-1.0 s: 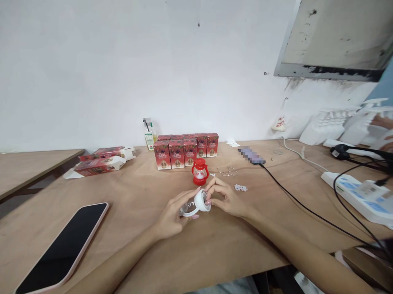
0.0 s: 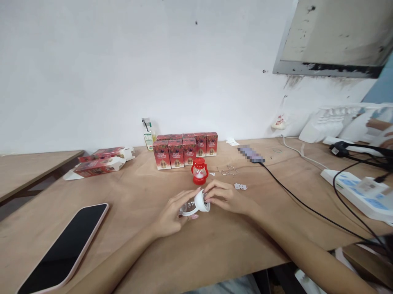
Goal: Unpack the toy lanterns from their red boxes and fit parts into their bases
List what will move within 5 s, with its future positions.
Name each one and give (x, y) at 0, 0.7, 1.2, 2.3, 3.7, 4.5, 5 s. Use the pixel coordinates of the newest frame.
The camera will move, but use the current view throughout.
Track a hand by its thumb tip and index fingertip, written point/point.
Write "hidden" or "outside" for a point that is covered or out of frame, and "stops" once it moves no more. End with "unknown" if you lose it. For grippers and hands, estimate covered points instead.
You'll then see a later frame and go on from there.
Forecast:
white toy lantern: (194, 204) (193, 202) (193, 200) (193, 201) (190, 197) (189, 192) (187, 189)
left hand: (197, 215)/(203, 191) (197, 213)/(201, 189) (197, 210)/(200, 187) (197, 211)/(200, 189) (196, 205)/(196, 183) (183, 199)/(200, 184) (187, 195)/(204, 184)
right hand: (208, 201)/(205, 204) (207, 205)/(204, 201) (200, 211)/(204, 197) (200, 211)/(204, 199) (199, 203)/(199, 193) (203, 187)/(202, 192) (203, 191)/(204, 192)

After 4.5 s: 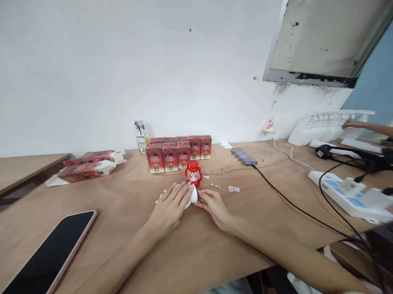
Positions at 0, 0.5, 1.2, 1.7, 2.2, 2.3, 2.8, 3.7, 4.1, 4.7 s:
white toy lantern: (183, 196) (180, 193) (172, 192) (177, 199) (180, 202) (181, 201) (181, 201) (180, 203) (181, 203) (181, 199)
left hand: (177, 204)/(194, 188) (180, 199)/(197, 188) (163, 206)/(184, 183) (167, 208)/(190, 188) (174, 210)/(190, 192) (174, 210)/(190, 192) (175, 209)/(189, 192) (175, 208)/(190, 191) (175, 209)/(191, 191) (177, 208)/(187, 189)
right hand: (197, 191)/(196, 196) (197, 194)/(198, 196) (193, 205)/(190, 200) (194, 205)/(194, 208) (201, 195)/(197, 196) (199, 196)/(195, 192) (196, 198)/(196, 199) (198, 197)/(197, 196) (197, 199)/(197, 199) (198, 201)/(192, 200)

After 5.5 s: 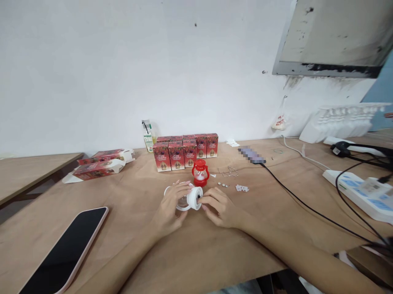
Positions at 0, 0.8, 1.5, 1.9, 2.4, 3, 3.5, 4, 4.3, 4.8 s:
white toy lantern: (187, 198) (184, 199) (185, 200) (182, 198) (182, 198) (181, 198) (179, 191) (181, 168) (182, 172) (190, 167)
left hand: (185, 205)/(193, 193) (182, 206)/(195, 194) (184, 205)/(197, 193) (180, 204)/(192, 192) (179, 204)/(191, 194) (178, 204)/(192, 193) (186, 193)/(195, 186) (188, 180)/(193, 181) (191, 196)/(194, 194) (190, 200)/(188, 185)
right hand: (206, 206)/(198, 205) (204, 208)/(197, 209) (202, 206)/(201, 205) (206, 192)/(213, 180) (207, 190)/(208, 190) (219, 180)/(218, 178) (217, 181)/(218, 181) (208, 194)/(204, 192) (204, 199)/(197, 191) (203, 197)/(198, 188)

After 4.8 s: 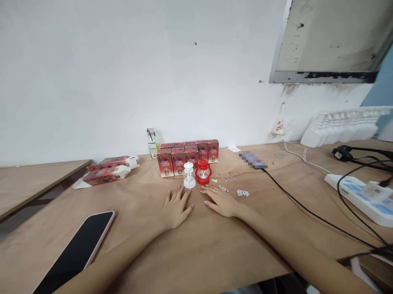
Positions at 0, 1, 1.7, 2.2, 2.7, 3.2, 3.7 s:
red lantern box: (192, 156) (192, 156) (192, 156) (192, 156) (192, 156) (195, 155) (199, 153)
left hand: (192, 204)/(191, 190) (196, 199)/(198, 195) (194, 200)/(198, 195) (194, 200)/(198, 195) (189, 155)/(194, 150) (197, 160)/(197, 150) (203, 154)/(202, 151)
right hand: (205, 202)/(200, 193) (214, 189)/(215, 185) (203, 214)/(197, 205) stops

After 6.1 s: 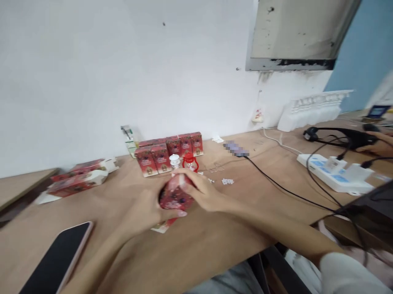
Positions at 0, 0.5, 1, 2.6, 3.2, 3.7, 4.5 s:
red lantern box: (174, 197) (172, 190) (178, 195) (150, 174) (156, 184) (157, 185) (158, 187)
left hand: (183, 207)/(184, 179) (179, 205)/(171, 180) (179, 204)/(173, 182) (161, 185)/(145, 173) (154, 180)/(162, 178) (159, 181)/(163, 184) (158, 181)/(163, 183)
right hand: (179, 184)/(170, 172) (194, 188)/(182, 185) (192, 191)/(187, 187) (204, 169)/(207, 176) (189, 198)/(184, 196) (181, 206)/(182, 201) (186, 208)/(181, 201)

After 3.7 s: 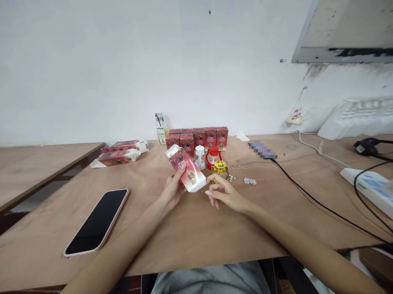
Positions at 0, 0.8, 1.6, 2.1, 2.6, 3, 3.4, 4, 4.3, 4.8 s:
red lantern box: (185, 169) (187, 171) (178, 166) (150, 164) (126, 164) stops
gold toy lantern: (220, 171) (220, 171) (220, 171) (220, 171) (220, 171) (220, 171) (220, 171) (214, 181) (211, 181) (203, 172)
left hand: (186, 167)/(188, 170) (184, 166)/(188, 169) (172, 166)/(174, 162) unknown
right hand: (206, 192)/(206, 188) (207, 196)/(203, 188) (208, 195)/(201, 180) (204, 203)/(197, 192) (203, 208)/(199, 202) (203, 212)/(201, 207) (210, 189)/(206, 180) (210, 186)/(211, 167) (208, 189)/(221, 166) (220, 174)/(220, 168)

